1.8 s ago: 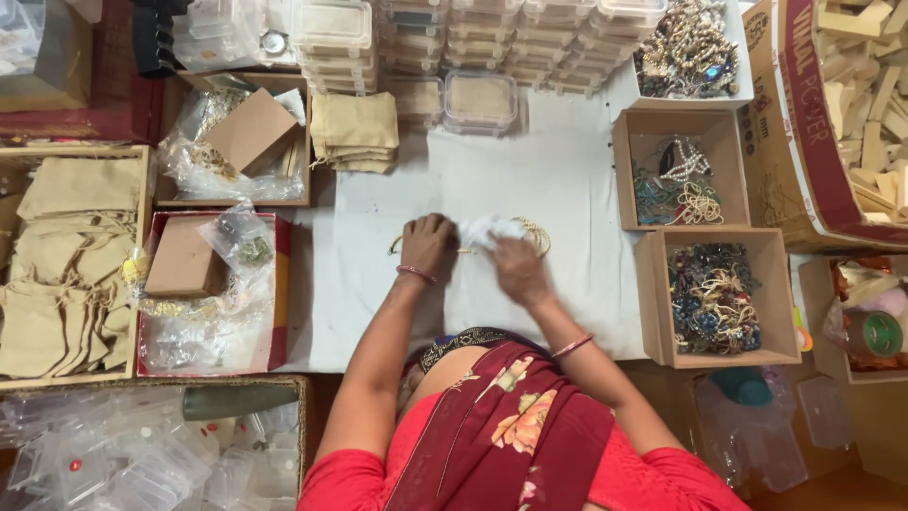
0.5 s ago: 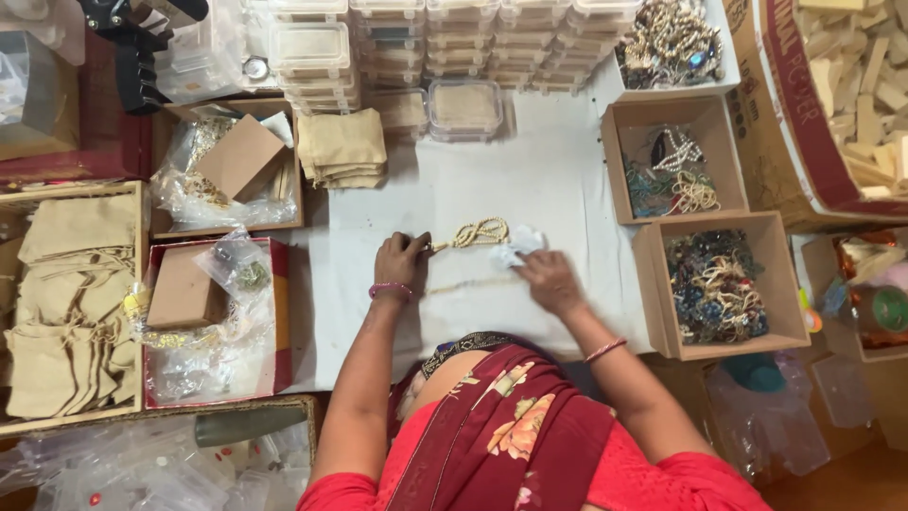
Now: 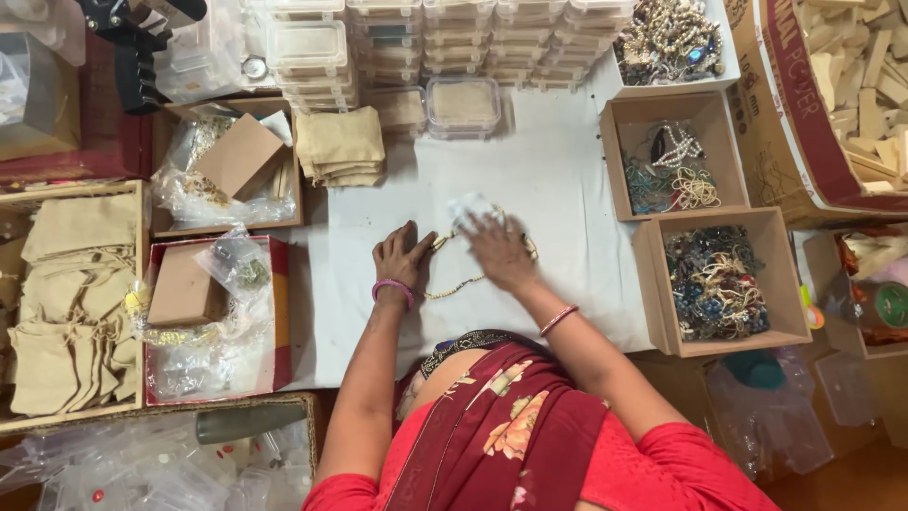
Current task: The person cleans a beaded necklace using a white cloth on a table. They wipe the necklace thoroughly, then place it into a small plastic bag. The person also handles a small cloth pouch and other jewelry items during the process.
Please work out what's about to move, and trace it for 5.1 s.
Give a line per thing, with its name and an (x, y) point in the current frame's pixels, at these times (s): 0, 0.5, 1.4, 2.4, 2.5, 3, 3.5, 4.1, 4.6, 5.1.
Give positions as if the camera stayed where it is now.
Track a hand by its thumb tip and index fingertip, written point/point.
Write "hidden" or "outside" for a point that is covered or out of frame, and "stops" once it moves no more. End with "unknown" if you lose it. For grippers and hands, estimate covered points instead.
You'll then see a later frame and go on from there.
cream beaded necklace: (461, 281) (496, 241) (501, 251) (493, 247) (501, 246) (500, 242) (506, 237) (506, 221) (485, 227) (492, 238)
white cleaning cloth: (474, 212) (452, 224) (546, 207) (518, 231) (545, 226) (532, 212) (565, 202) (573, 206) (511, 189) (544, 181)
left hand: (428, 254)/(434, 236) (434, 259)/(421, 226) (437, 285)/(441, 273) (435, 269)/(425, 263) (436, 268)/(428, 263) (430, 260)/(417, 256) (420, 248)/(411, 253) (432, 237)/(429, 226) (437, 283)/(431, 264) (429, 268)/(420, 260)
right hand: (472, 250)/(460, 222) (470, 257)/(437, 244) (538, 229)/(533, 217) (532, 255)/(516, 243) (553, 251)/(542, 236) (551, 233)/(533, 228) (553, 231)/(557, 217) (564, 211)/(575, 196) (515, 224)/(504, 202) (536, 197)/(533, 185)

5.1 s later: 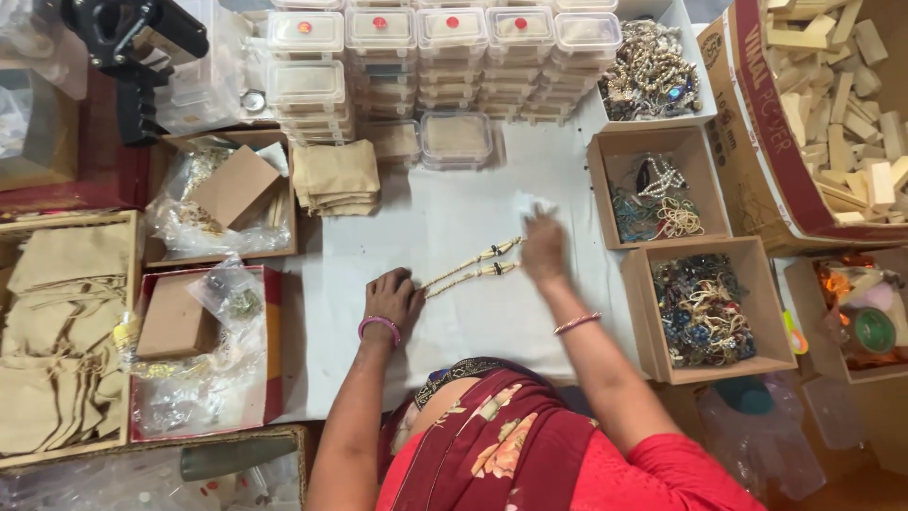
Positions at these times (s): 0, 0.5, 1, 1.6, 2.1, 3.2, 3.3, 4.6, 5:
cream beaded necklace: (484, 263) (487, 261) (478, 262) (499, 255) (505, 255) (499, 263) (512, 255) (481, 274) (490, 271)
white cleaning cloth: (533, 207) (532, 231) (483, 231) (464, 249) (449, 236) (533, 228) (479, 242) (487, 242) (506, 231)
left hand: (422, 293)/(413, 285) (427, 294)/(419, 286) (426, 294)/(417, 284) (423, 296)/(427, 274) (425, 297)/(427, 272) (426, 296)/(427, 276) (427, 298)/(432, 276) (423, 298)/(426, 280) (425, 301)/(428, 284)
right hand: (526, 223)/(523, 211) (533, 257)/(529, 245) (479, 268)/(479, 249) (472, 283)/(458, 271) (466, 269)/(447, 259) (527, 252)/(521, 240) (496, 280)/(474, 267) (506, 282)/(482, 263) (517, 272)/(497, 250)

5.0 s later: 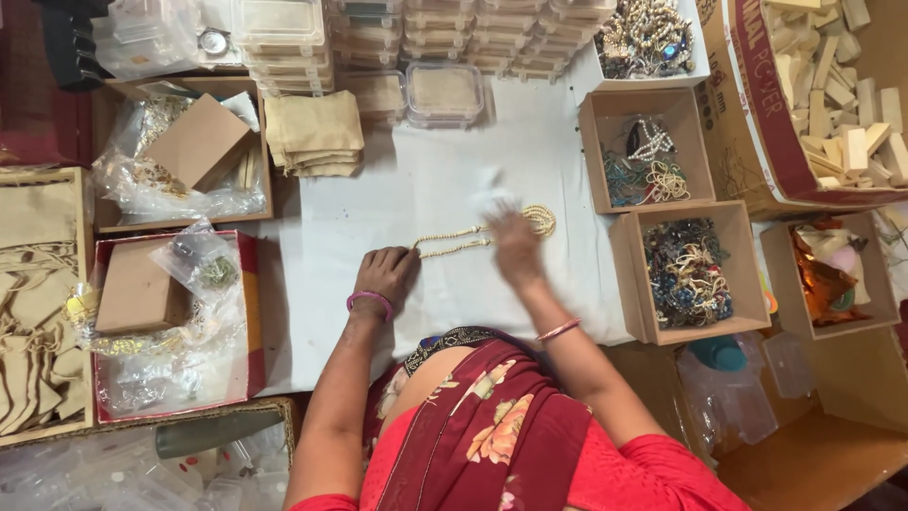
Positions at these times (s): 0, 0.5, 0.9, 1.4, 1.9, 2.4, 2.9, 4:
cream beaded necklace: (480, 236) (492, 234) (502, 228) (502, 230) (490, 235) (489, 234) (505, 227) (490, 232)
white cleaning cloth: (495, 193) (552, 193) (472, 211) (450, 210) (563, 188) (524, 202) (475, 208) (580, 201)
right hand: (506, 236)/(485, 213) (551, 229)/(546, 207) (476, 253)/(467, 234) (452, 249)/(435, 239) (552, 213)/(551, 201) (527, 238)/(520, 218) (478, 255)/(454, 236) (563, 234)/(554, 210)

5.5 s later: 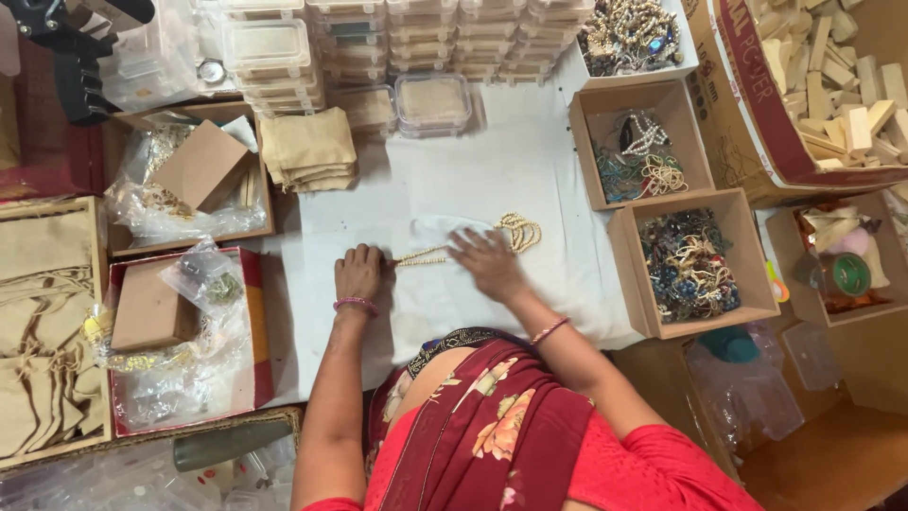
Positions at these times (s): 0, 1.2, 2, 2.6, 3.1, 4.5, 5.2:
cream beaded necklace: (447, 253) (477, 239) (454, 247) (442, 248) (486, 237) (467, 232) (462, 247)
white cleaning cloth: (450, 229) (410, 236) (453, 226) (433, 227) (419, 231) (580, 213) (486, 214)
left hand: (392, 260)/(379, 259) (388, 259)/(376, 258) (392, 261)/(379, 260) (391, 261)/(377, 259) (390, 260)/(379, 259) (413, 263)/(413, 241) (429, 282)/(444, 265)
right hand: (476, 261)/(449, 245) (437, 257)/(407, 244) (491, 246)/(468, 232) (473, 250)/(445, 233) (457, 255)/(429, 239) (553, 242)/(565, 220) (491, 248)/(486, 226)

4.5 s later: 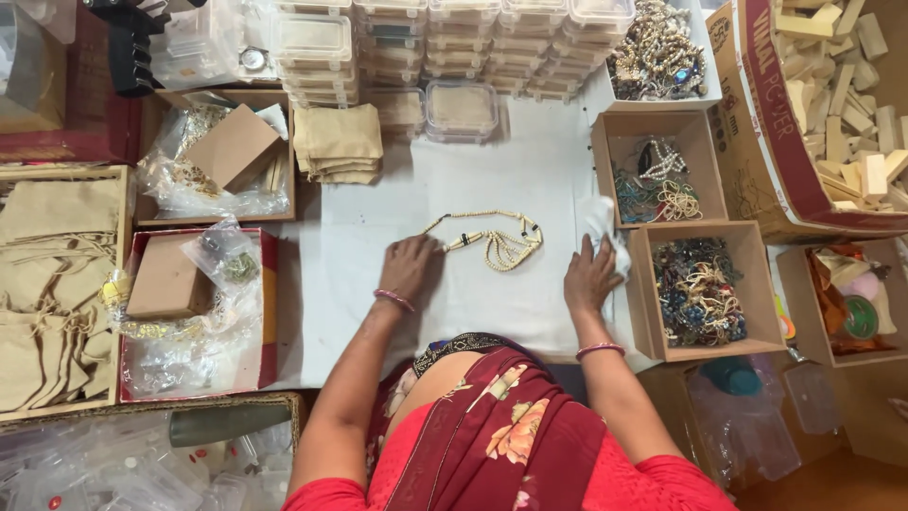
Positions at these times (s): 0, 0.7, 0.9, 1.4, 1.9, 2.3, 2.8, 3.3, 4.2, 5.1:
cream beaded necklace: (490, 237) (484, 250) (496, 252) (493, 245) (503, 231) (497, 257) (524, 232) (484, 250) (514, 244) (509, 243)
white cleaning cloth: (603, 231) (510, 221) (531, 216) (509, 240) (436, 236) (519, 183) (499, 242) (517, 192) (465, 222) (483, 246)
left hand: (433, 261)/(435, 240) (447, 281)/(464, 266) (456, 282)/(466, 271) (453, 283)/(463, 274) (457, 286)/(443, 259) (458, 285)/(444, 258) (479, 265)/(479, 257) (429, 259)/(427, 252) (422, 265)/(412, 257) (428, 253)/(413, 254)
right hand: (573, 257)/(587, 237) (511, 256)/(509, 233) (526, 240)/(525, 223) (537, 261)/(515, 248) (465, 258)/(438, 244) (535, 219)/(522, 202) (502, 274)/(499, 252) (510, 233)/(504, 216) (468, 266)/(462, 249) (486, 272)/(483, 260)

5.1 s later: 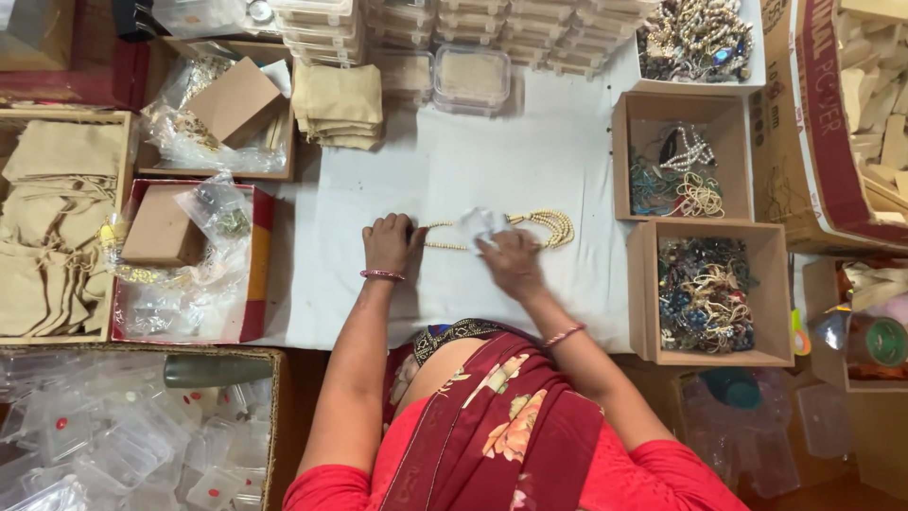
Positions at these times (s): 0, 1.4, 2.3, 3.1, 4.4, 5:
cream beaded necklace: (509, 227) (510, 236) (502, 229) (532, 238) (524, 237) (493, 235)
white cleaning cloth: (480, 227) (494, 218) (546, 202) (474, 203) (464, 218) (510, 185)
left hand: (424, 230)/(409, 230) (432, 236)/(421, 231) (442, 252)/(441, 241) (433, 257)/(423, 234) (420, 238)/(412, 225) (419, 234)/(414, 227)
right hand: (481, 254)/(479, 243) (499, 260)/(488, 245) (535, 219)/(536, 216) (469, 242)/(468, 220) (490, 247)/(467, 234) (531, 235)/(513, 211)

